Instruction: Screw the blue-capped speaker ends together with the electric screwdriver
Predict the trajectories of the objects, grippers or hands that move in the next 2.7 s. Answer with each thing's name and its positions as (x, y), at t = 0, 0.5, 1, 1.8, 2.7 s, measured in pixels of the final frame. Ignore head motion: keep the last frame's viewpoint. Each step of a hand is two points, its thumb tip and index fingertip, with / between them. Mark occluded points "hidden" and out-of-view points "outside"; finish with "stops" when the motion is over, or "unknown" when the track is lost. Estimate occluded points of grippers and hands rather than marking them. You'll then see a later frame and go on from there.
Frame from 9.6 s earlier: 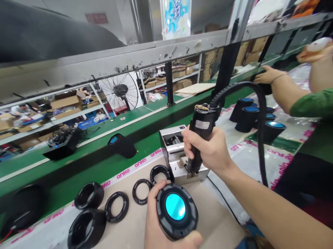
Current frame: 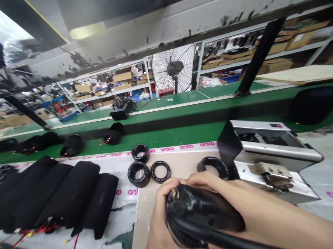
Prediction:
black electric screwdriver: hidden hidden (237, 209) (224, 213) outside
black speaker with blue cap: (174, 218) (199, 225) (192, 216) hidden (197, 219)
black plastic end ring: hidden (199, 224) (192, 214) hidden (197, 218)
left hand: outside/(177, 182) (189, 211)/(188, 192) (195, 212)/(184, 186) unknown

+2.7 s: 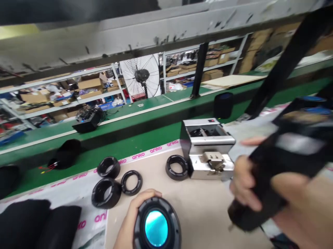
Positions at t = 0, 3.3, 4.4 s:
black speaker with blue cap: (157, 228) (195, 200) (194, 203)
black plastic end ring: (157, 227) (196, 196) (195, 199)
left hand: (152, 204)/(158, 199) (215, 199)/(202, 174) (207, 232)/(187, 173)

